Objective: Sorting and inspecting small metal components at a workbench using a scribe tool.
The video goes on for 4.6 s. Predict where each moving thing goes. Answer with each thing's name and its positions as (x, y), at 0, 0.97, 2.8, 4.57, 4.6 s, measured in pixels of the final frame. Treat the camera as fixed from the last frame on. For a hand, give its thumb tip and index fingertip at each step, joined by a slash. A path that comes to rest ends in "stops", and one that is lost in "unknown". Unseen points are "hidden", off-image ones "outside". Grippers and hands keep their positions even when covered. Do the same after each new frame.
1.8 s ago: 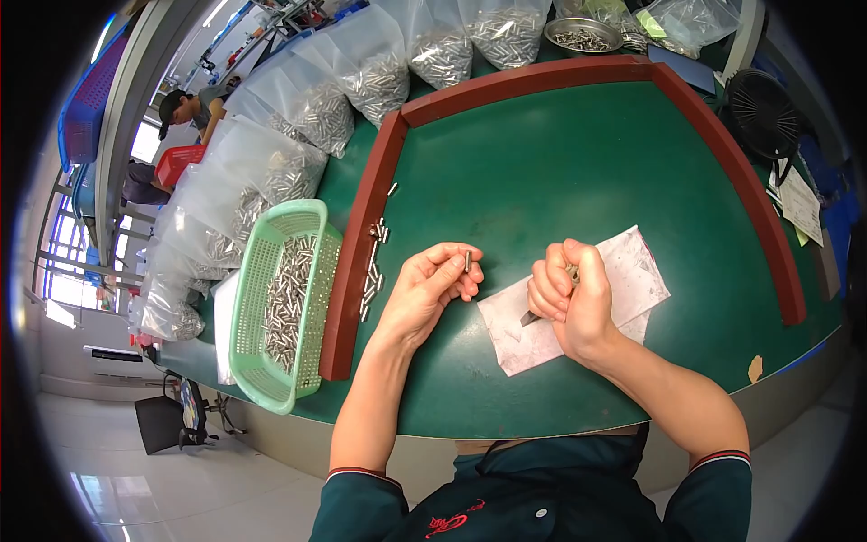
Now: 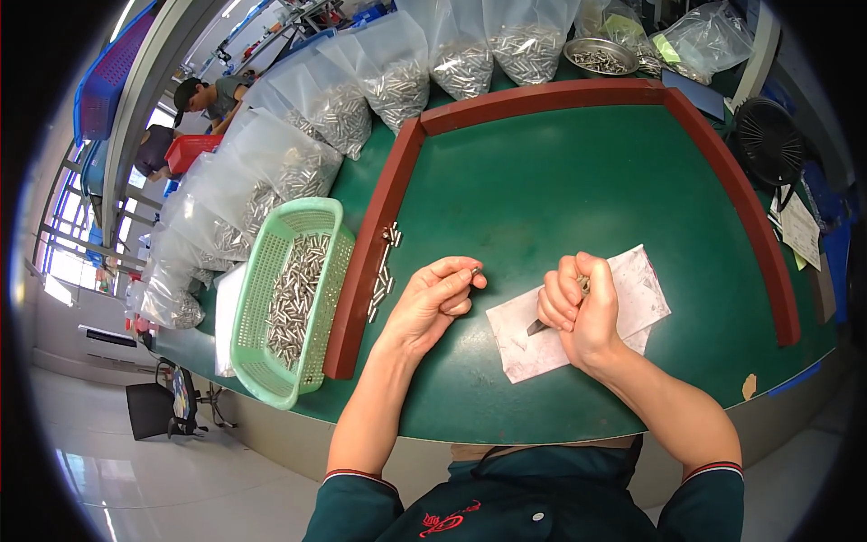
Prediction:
small silver metal pin: hidden hidden (448, 270) (507, 320) (507, 320)
small silver metal pin: hidden hidden (458, 275) (478, 293) (479, 291)
left hand: (462, 272)/(473, 267) (390, 245)/(387, 247) (452, 281)/(431, 275) (466, 285)/(481, 291) (466, 283)/(482, 289)

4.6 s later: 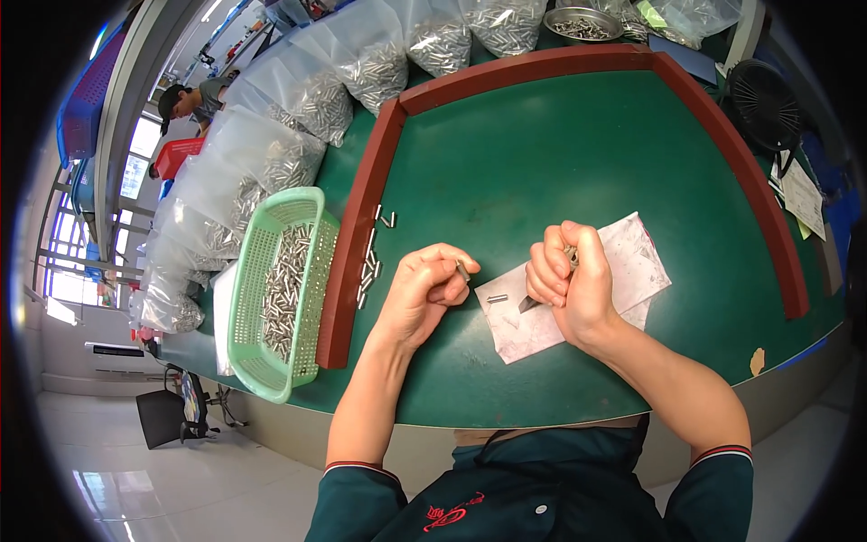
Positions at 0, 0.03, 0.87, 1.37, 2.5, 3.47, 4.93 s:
small silver metal pin: (497, 298) (497, 298) (497, 298) (497, 298) (496, 297) (474, 266) hidden
small silver metal pin: (463, 271) (464, 268) (460, 248) (465, 252) hidden hidden hidden
left hand: (449, 263)/(466, 268) (449, 261)/(467, 267) (447, 246)/(464, 248) (456, 249)/(469, 254) (497, 306)/(489, 296) (466, 259)/(480, 271) (395, 216)/(384, 214)

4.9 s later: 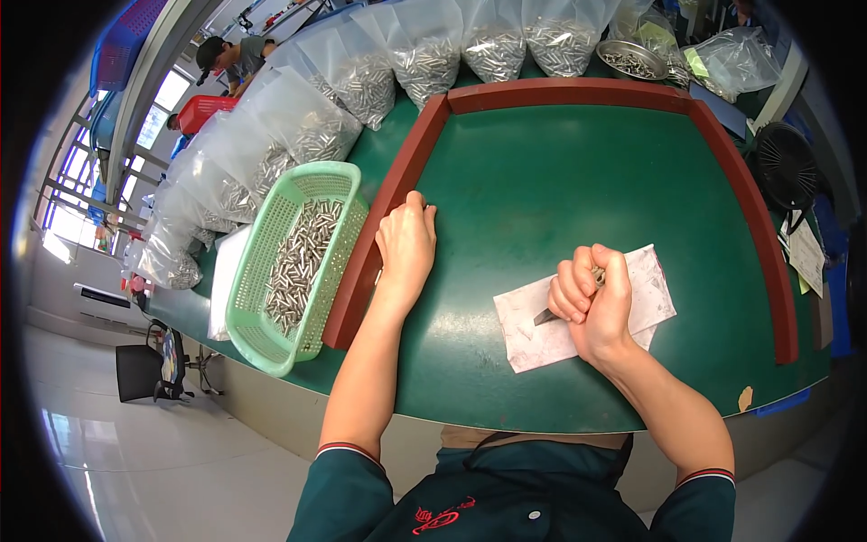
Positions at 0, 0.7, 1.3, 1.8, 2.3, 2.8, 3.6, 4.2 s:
small silver metal pin: hidden hidden (439, 190) (439, 190) hidden hidden (506, 256) (506, 258)
left hand: (428, 209)/(417, 206) (486, 251)/(489, 247) (488, 253)/(497, 254) (455, 178)/(453, 194) (434, 151)/(434, 155) (464, 190)/(451, 189) (499, 259)/(501, 251) (499, 251)/(510, 259)

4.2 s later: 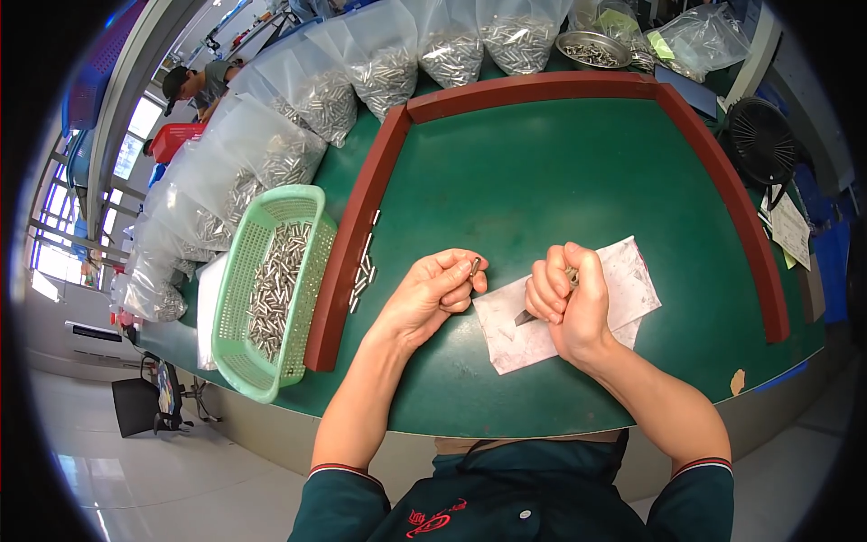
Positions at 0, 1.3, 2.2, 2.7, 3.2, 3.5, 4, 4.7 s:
metal scribe tool: hidden (546, 298) (556, 294) (556, 298) (549, 296) (538, 298) (563, 295) (554, 298)
small silver metal pin: hidden hidden (498, 287) (510, 311) (511, 310) (507, 312) (496, 292) (476, 282)
left hand: (465, 261)/(479, 267) (369, 209)/(369, 208) (487, 292)/(481, 283) (496, 316)/(495, 312) (496, 318)/(495, 314) (499, 317)/(496, 313) (488, 295)/(489, 288) (466, 277)/(488, 277)

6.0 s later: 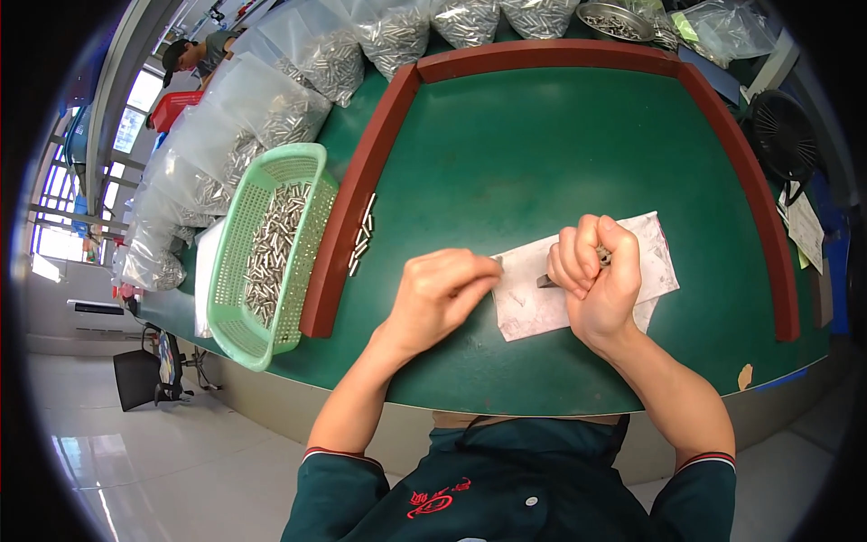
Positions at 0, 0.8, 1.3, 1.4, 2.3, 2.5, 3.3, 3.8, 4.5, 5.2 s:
metal scribe tool: (574, 268) (562, 270) (557, 268) (556, 268) (554, 269) (552, 266) (555, 266) (560, 266) (557, 262) hidden
small silver metal pin: (497, 260) (513, 281) (511, 281) (513, 281) (443, 239) (441, 238) hidden hidden hidden hidden
left hand: (481, 277)/(482, 269) (503, 286)/(498, 282) (503, 287)/(495, 285) (505, 288)/(496, 286) (432, 232)/(447, 233) (430, 227)/(450, 232) (378, 210)/(380, 211) (389, 209)/(388, 207) (447, 212)/(457, 215) (444, 211)/(454, 220)
right hand: (596, 219)/(593, 271) (581, 219)/(576, 272) (581, 214)/(575, 268) (577, 215)/(571, 268) (581, 218)/(574, 274) (580, 215)/(573, 271) (583, 213)/(575, 267) (590, 208)/(585, 264) (591, 208)/(582, 261) unknown

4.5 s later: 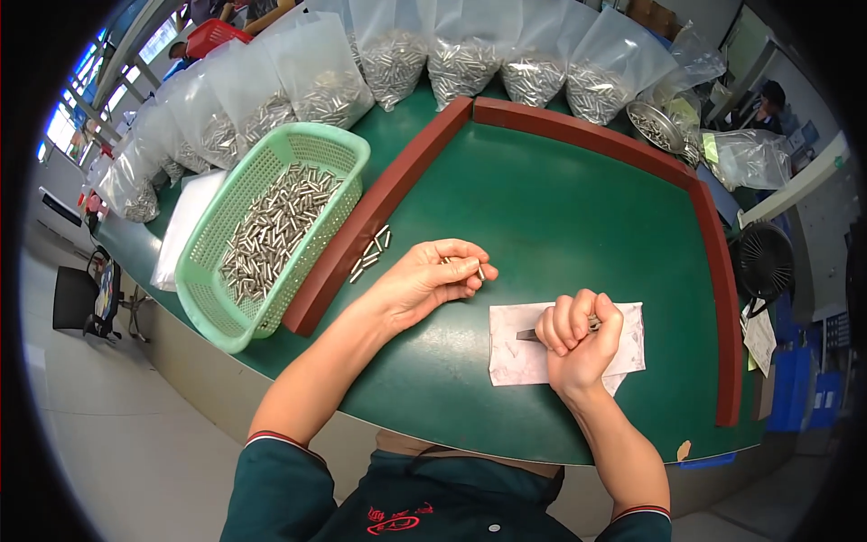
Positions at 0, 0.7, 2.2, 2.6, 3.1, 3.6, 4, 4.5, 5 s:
metal scribe tool: (559, 329) hidden (561, 331) (551, 331) (565, 327) (567, 331) (567, 333) (577, 329) (566, 334)
small silver metal pin: (480, 272) (481, 263) (509, 334) (507, 334) (508, 329) hidden hidden hidden hidden
left hand: (473, 257)/(479, 262) (472, 255)/(476, 266) (498, 336)/(491, 332) (497, 337)/(491, 335) (500, 330)/(491, 328) (466, 254)/(462, 293) (392, 243)/(379, 248) (497, 330)/(508, 325) (502, 343)/(497, 339)

